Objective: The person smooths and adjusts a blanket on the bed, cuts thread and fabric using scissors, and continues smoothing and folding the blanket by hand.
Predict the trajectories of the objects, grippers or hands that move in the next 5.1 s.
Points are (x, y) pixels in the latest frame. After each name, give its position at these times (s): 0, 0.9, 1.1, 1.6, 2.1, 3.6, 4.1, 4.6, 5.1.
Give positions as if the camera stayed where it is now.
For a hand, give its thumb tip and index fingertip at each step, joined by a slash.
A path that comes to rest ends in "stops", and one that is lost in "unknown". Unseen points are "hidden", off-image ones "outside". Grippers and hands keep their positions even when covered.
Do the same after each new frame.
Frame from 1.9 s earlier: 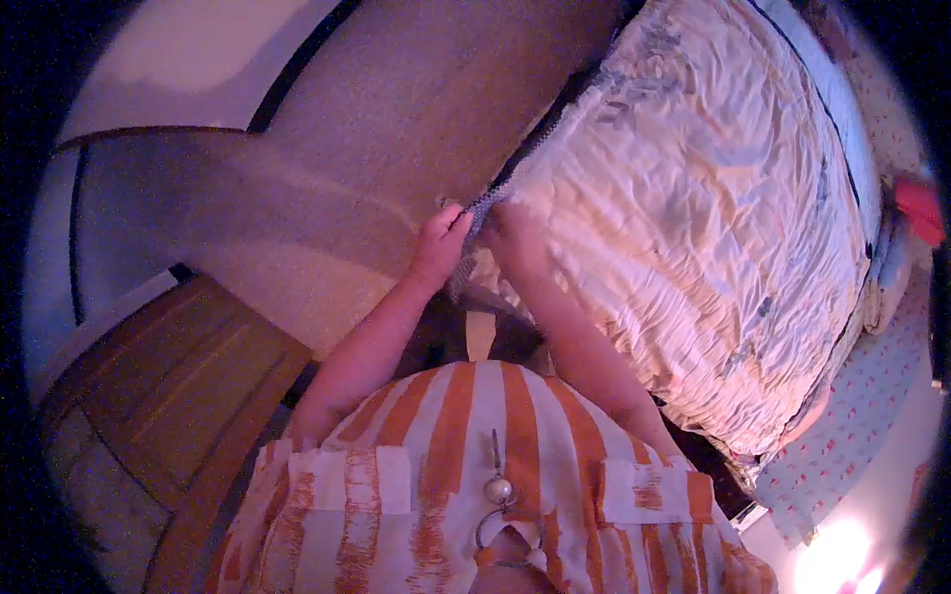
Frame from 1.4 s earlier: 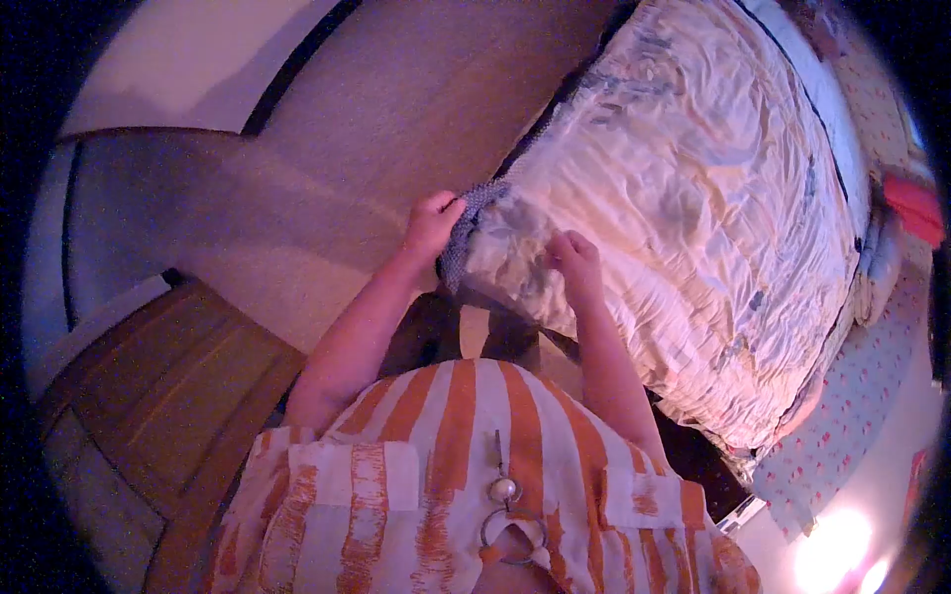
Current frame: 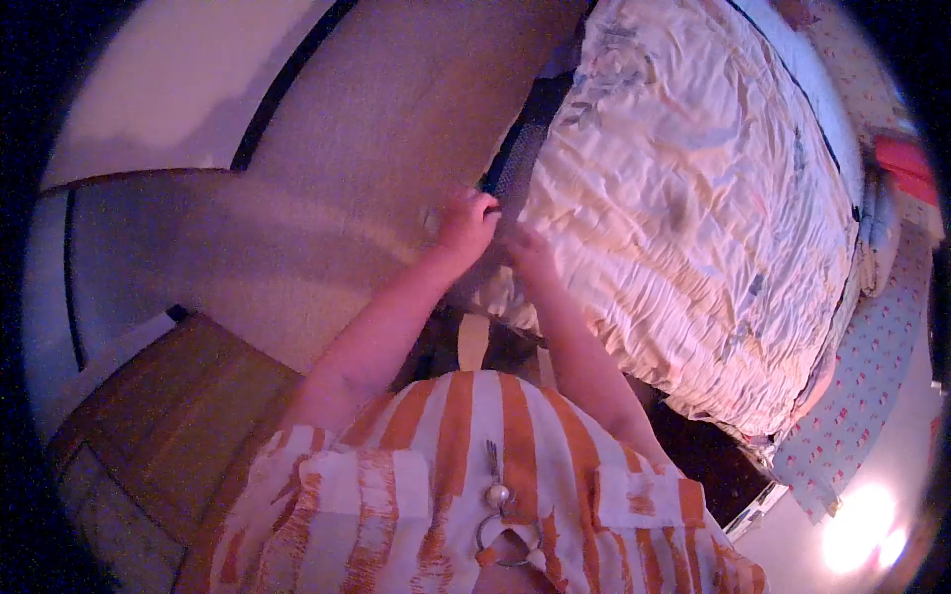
dark blue patchwork blanket: (519, 156) (519, 156) (517, 159) (527, 151) (534, 153) (549, 145) (555, 141) (556, 143) (561, 147)
left hand: (496, 215)/(491, 206) (481, 206)/(474, 196) (484, 212)/(474, 193) (490, 215)/(489, 194) (500, 213)/(497, 210) (504, 209)/(496, 202) (505, 201)/(500, 201) (497, 192)/(493, 195) (498, 192)/(497, 194)
right hand: (501, 240)/(502, 226) (499, 241)/(501, 223) (495, 240)/(498, 224) (510, 218)/(506, 209) (510, 219)/(509, 207) (517, 221)/(518, 214) (516, 218)/(518, 210) (512, 218)/(514, 215) (512, 218)/(511, 214)

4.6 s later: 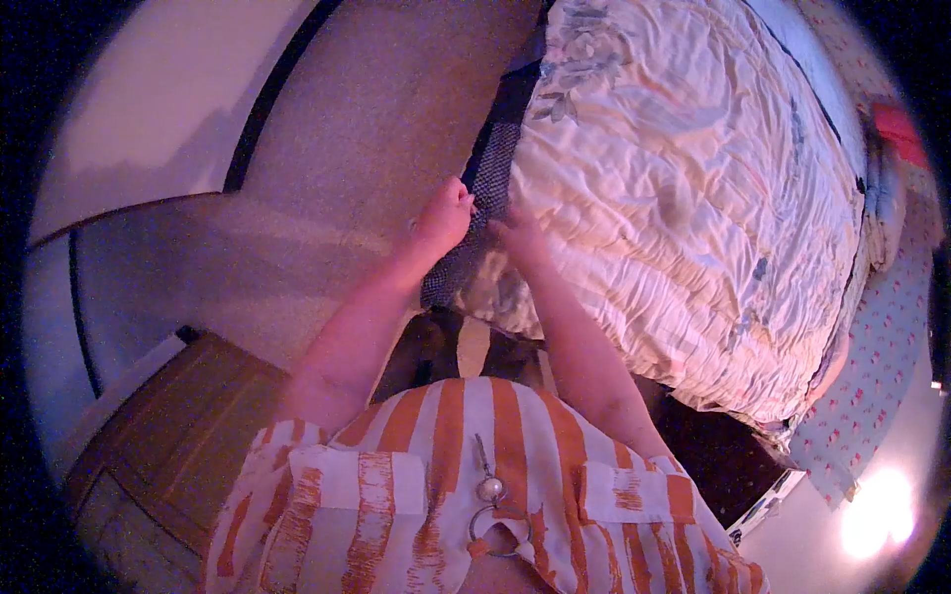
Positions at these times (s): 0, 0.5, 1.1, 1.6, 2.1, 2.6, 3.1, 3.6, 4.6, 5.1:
white floral quilt: (681, 200) (680, 202) (669, 205) (662, 202) (669, 207) (673, 213) (675, 213) (679, 212) (693, 217) (675, 219)
dark blue patchwork blanket: (495, 151) (496, 157) (470, 182) (439, 176) (442, 213) (442, 213) (442, 213) (442, 213) (493, 163) (434, 218)
left hand: (471, 197)/(467, 201) (470, 199)/(468, 201) (458, 221)/(451, 204) (408, 199)/(412, 202) (467, 201)/(454, 190) (474, 210)/(489, 210) (450, 193)/(460, 197) (505, 228)/(510, 219) (500, 227)/(495, 216) (358, 203)/(357, 206)
right hand: (490, 223)/(492, 219) (490, 223)/(490, 218) (465, 227)/(464, 205) (481, 225)/(489, 223) (545, 230)/(543, 243) (519, 228)/(519, 214) (542, 249)/(543, 234) (509, 218)/(519, 216) (565, 221)/(559, 213) (489, 266)/(490, 247)

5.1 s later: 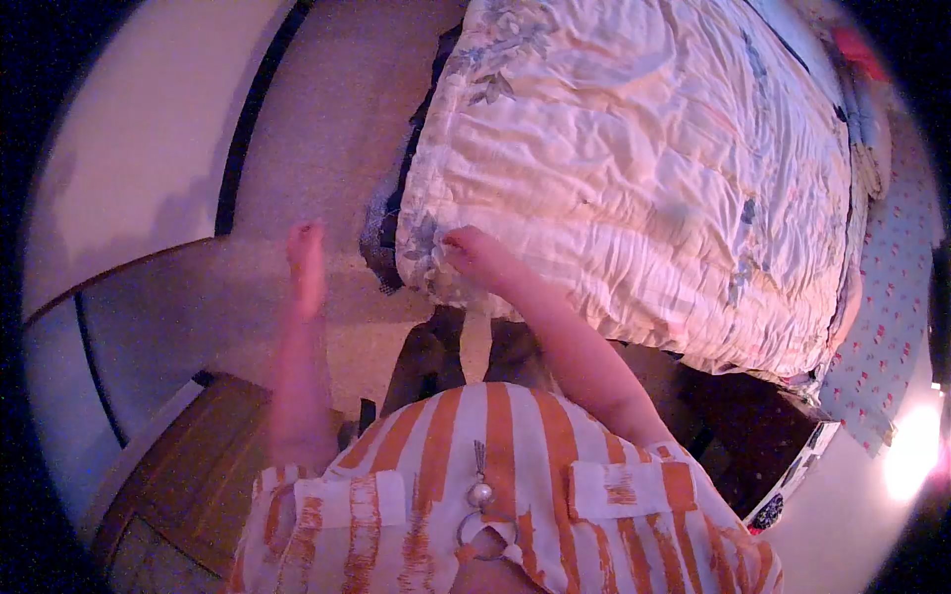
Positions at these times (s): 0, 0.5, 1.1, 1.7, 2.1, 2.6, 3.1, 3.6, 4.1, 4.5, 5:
white floral quilt: (632, 171) (634, 174) (645, 179) (677, 206) (657, 202) (649, 201) (644, 197) (654, 196) (653, 194) (656, 189) (663, 190)
left hand: (317, 220)/(320, 223) (412, 206)/(403, 202) (467, 216)/(468, 208) (466, 223)/(471, 214) (483, 215)/(488, 207) (507, 227)/(512, 216) (490, 215)/(493, 205) (538, 218)/(553, 203) (533, 225)/(546, 203) (533, 222)/(545, 200) (529, 225)/(535, 199)
right hand: (449, 257)/(449, 238) (518, 224)/(516, 209) (506, 230)/(504, 218) (511, 231)/(508, 223) (524, 289)/(522, 274) (525, 290)/(526, 265) (530, 282)/(531, 255) (569, 246)/(566, 227) (555, 226)/(553, 210) (571, 232)/(570, 229) (597, 211)/(591, 218)

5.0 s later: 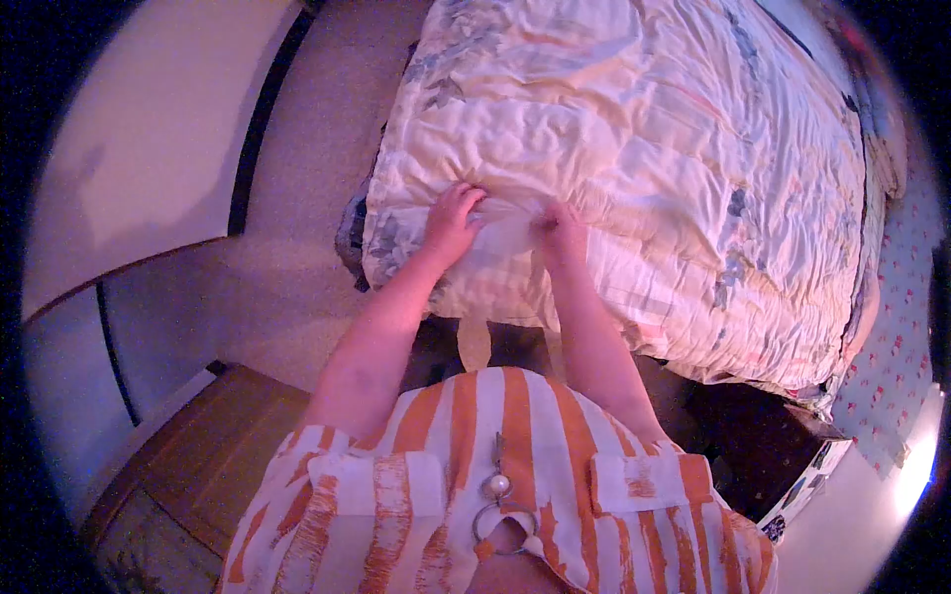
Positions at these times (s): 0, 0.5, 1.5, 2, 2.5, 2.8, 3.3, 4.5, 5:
white floral quilt: (621, 178) (642, 173) (687, 197) (690, 195) (741, 216) (740, 211) (745, 216) stops
left hand: (481, 222)/(483, 196) (523, 228)/(529, 232) (535, 332)/(545, 320) (344, 287)/(341, 285) (638, 245)/(645, 234) (623, 233)/(626, 228) (646, 243)/(650, 253) (686, 329)/(679, 320) (683, 336)/(681, 315)
right hand: (546, 204)/(541, 211) (529, 257)/(525, 250) (554, 298)/(549, 296) (649, 251)/(642, 239) (636, 251)/(638, 241) (660, 271)/(661, 270) (693, 255)/(675, 268) (670, 286)/(667, 272) (660, 283)/(652, 280)

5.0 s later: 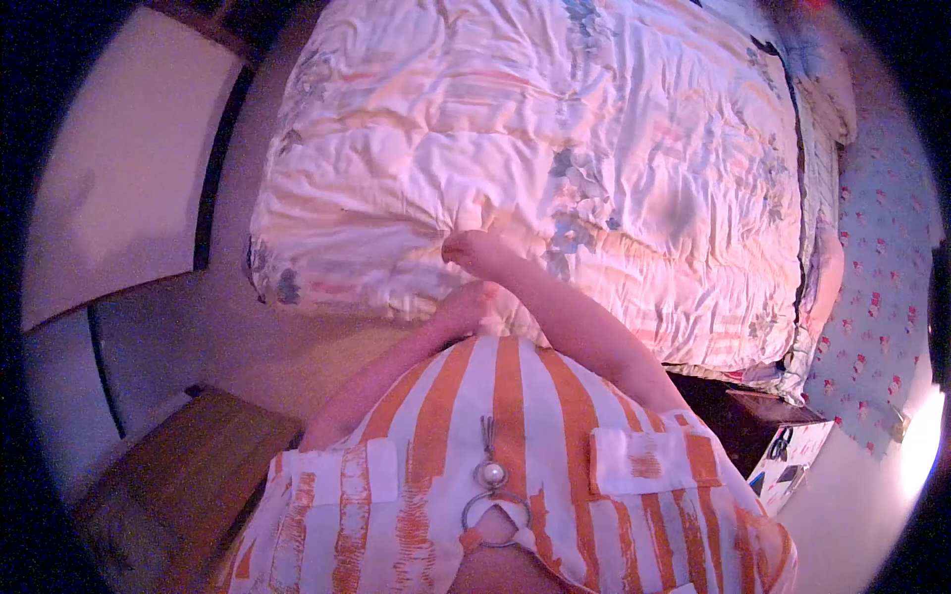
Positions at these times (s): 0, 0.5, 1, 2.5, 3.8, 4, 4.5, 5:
white floral quilt: (553, 171) (552, 174) (566, 178) (606, 188) (612, 199) (617, 199) (609, 193) (619, 195)
white thread: hidden hidden (385, 327) hidden hidden hidden (660, 402) (625, 335)
left hand: (490, 308)/(489, 288) (449, 246)/(459, 248) (350, 362)/(355, 351) (587, 259)/(590, 263) (642, 372)/(639, 368) (643, 366)/(646, 360) (590, 266)/(593, 267) (608, 333)/(610, 331)
right hand: (451, 258)/(448, 257) (492, 341)/(487, 339) (566, 243)/(561, 230) (600, 270)/(591, 261) (609, 286)/(599, 287) (626, 294)/(618, 291) (684, 434)/(677, 435) (672, 296)/(667, 286)

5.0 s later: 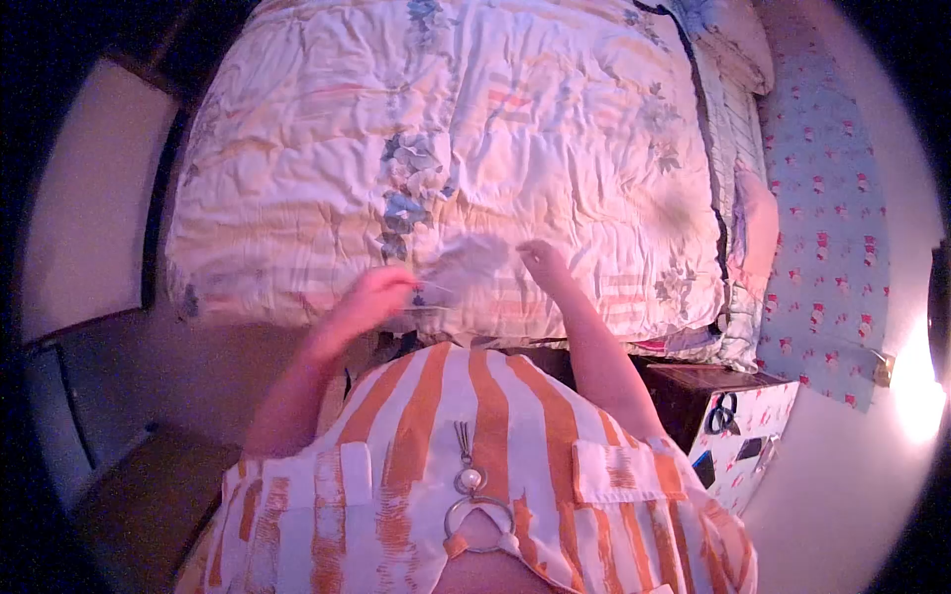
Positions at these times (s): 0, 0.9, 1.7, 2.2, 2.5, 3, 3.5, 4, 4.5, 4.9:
white floral quilt: (443, 163) (466, 167) (490, 173) (488, 180) (497, 163) (501, 168) (489, 164) stops
left hand: (407, 291)/(415, 291) (450, 256)/(451, 246) (534, 227)/(537, 231) (547, 270)/(544, 265) (538, 243)/(544, 243) (579, 263)/(578, 262) (534, 220)/(543, 219) (659, 322)/(661, 324) (659, 353)/(664, 361) (508, 284)/(507, 292)
right hand: (526, 257)/(520, 248) (535, 235)/(537, 231) (552, 239)/(540, 228) (529, 239)/(528, 237) (554, 232)/(554, 234) (566, 235)/(555, 242) (639, 278)/(632, 282) (610, 247)/(596, 250) (799, 282)/(791, 288) (736, 252)/(728, 239)

